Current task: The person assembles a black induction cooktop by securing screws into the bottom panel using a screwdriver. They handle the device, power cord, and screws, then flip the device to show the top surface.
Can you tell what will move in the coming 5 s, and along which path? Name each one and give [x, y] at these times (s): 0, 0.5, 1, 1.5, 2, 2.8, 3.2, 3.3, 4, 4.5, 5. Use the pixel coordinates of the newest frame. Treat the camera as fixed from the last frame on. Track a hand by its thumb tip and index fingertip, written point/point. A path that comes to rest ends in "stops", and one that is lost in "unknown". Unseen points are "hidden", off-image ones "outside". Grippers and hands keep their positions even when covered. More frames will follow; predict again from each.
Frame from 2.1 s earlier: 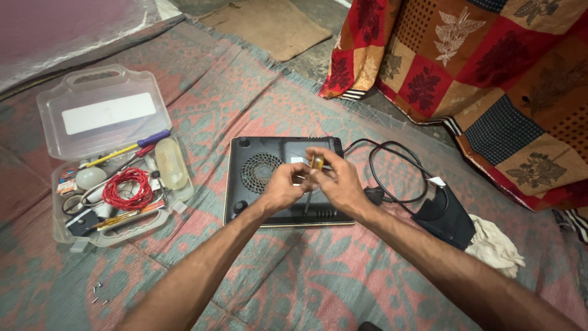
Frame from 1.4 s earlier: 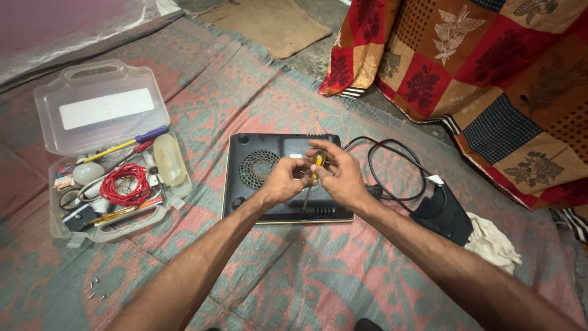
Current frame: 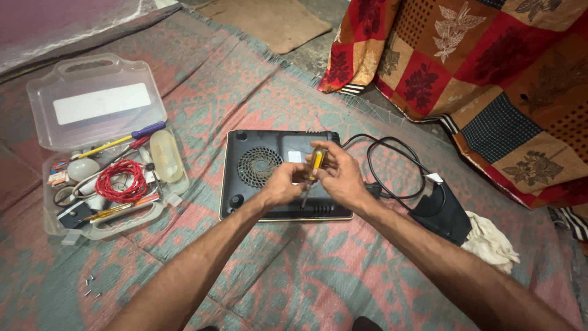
left hand: [312, 185]/[316, 177] [313, 184]/[312, 177] [312, 186]/[311, 182] [311, 187]/[316, 181] [311, 189]/[308, 185] [310, 191]/[307, 186] [306, 190]/[308, 187] [306, 191]/[306, 190] [309, 190]/[306, 186] stops
right hand: [315, 171]/[311, 145] [305, 174]/[313, 155] [307, 177]/[313, 153] [314, 172]/[311, 151] [307, 177]/[313, 152] [305, 183]/[309, 156] [308, 186]/[308, 156] [304, 188]/[310, 160] [304, 184]/[308, 167] [309, 177]/[306, 161] [305, 185]/[305, 164]

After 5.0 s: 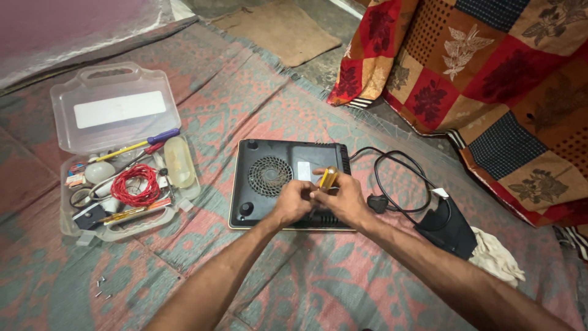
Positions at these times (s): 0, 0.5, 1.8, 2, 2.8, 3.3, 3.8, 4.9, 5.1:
left hand: [317, 199]/[318, 195] [312, 200]/[310, 196] [316, 199]/[319, 197] [316, 199]/[317, 197] [324, 187]/[326, 174] [331, 192]/[329, 178] [326, 187]/[328, 182] [331, 188]/[330, 176] [329, 188]/[331, 169]
right hand: [315, 195]/[315, 174] [312, 199]/[317, 186] [320, 192]/[323, 172] [320, 193]/[320, 172] [326, 180]/[327, 161] [324, 177]/[329, 157] [320, 179]/[326, 160] [322, 173]/[326, 155] [327, 174]/[327, 154]

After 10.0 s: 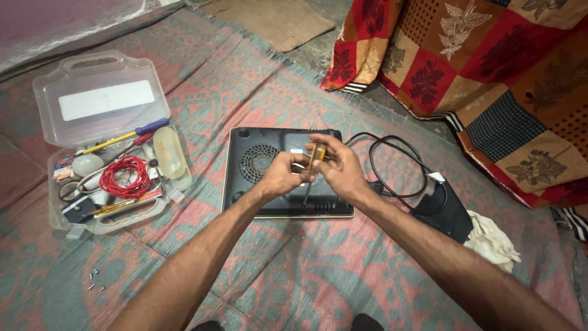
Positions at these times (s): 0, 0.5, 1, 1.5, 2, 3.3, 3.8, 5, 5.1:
yellow-handled screwdriver: [314, 167] [307, 169] [309, 169] [312, 167] [313, 166] [320, 150] [287, 146] [190, 182] [178, 189]
small silver screw: hidden hidden hidden hidden hidden [276, 189] [238, 184] [142, 234] [128, 246]
left hand: [314, 177]/[316, 170] [315, 180]/[317, 163] [318, 179]/[317, 165] [312, 176]/[315, 170] [312, 175]/[317, 169] [263, 161]/[274, 160] [218, 185]/[232, 179] [129, 246]/[140, 232] [116, 256]/[126, 242]
right hand: [314, 162]/[310, 137] [309, 162]/[308, 147] [303, 168]/[308, 150] [310, 163]/[312, 141] [311, 160]/[313, 140] [336, 131]/[337, 125] [308, 128]/[306, 128] [208, 157]/[207, 156] [197, 165]/[195, 163]

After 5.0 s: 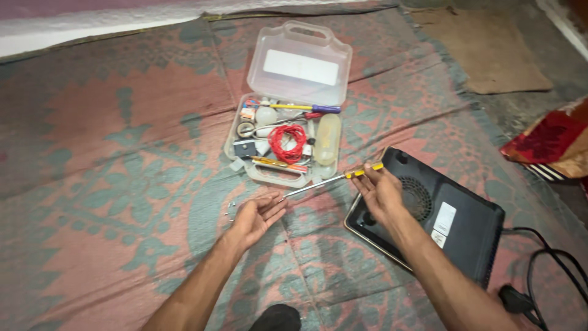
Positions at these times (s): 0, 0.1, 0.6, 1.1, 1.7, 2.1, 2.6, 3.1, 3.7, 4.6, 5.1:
yellow-handled screwdriver: [340, 177] [327, 178] [283, 184] [287, 183] [366, 181] [398, 190] [384, 199] [379, 199] [376, 201] [377, 201] [372, 203]
small silver screw: [282, 198] [269, 201] [226, 212] hidden hidden hidden hidden hidden hidden hidden hidden
left hand: [268, 201]/[278, 193] [256, 203]/[265, 195] [219, 213]/[221, 206] [222, 211]/[223, 207] [317, 194]/[322, 191] [372, 208]/[379, 200] [370, 211]/[374, 203] [367, 211]/[371, 205] [365, 213]/[369, 205] [366, 216]/[372, 211] [369, 218]/[371, 210]
right hand: [369, 166]/[366, 164] [354, 167]/[353, 164] [308, 170]/[308, 165] [309, 171]/[309, 165] [389, 167]/[391, 160] [414, 178]/[423, 168] [392, 190]/[400, 176] [384, 195]/[391, 179] [382, 197]/[389, 180] [374, 201]/[379, 192] [371, 207]/[371, 193]

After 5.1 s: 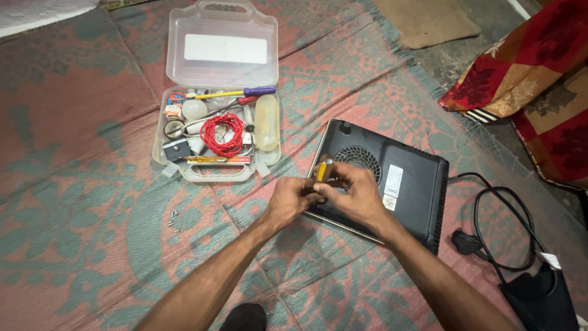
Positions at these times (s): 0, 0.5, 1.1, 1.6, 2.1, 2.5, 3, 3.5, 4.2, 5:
right hand: [317, 187]/[316, 172] [322, 187]/[323, 177] [326, 195]/[320, 182] [317, 181]/[326, 167] [320, 184]/[323, 171] [323, 189]/[317, 164] [320, 185]/[323, 167] [329, 190]/[322, 169] [322, 187]/[320, 173] [319, 189]/[324, 172]

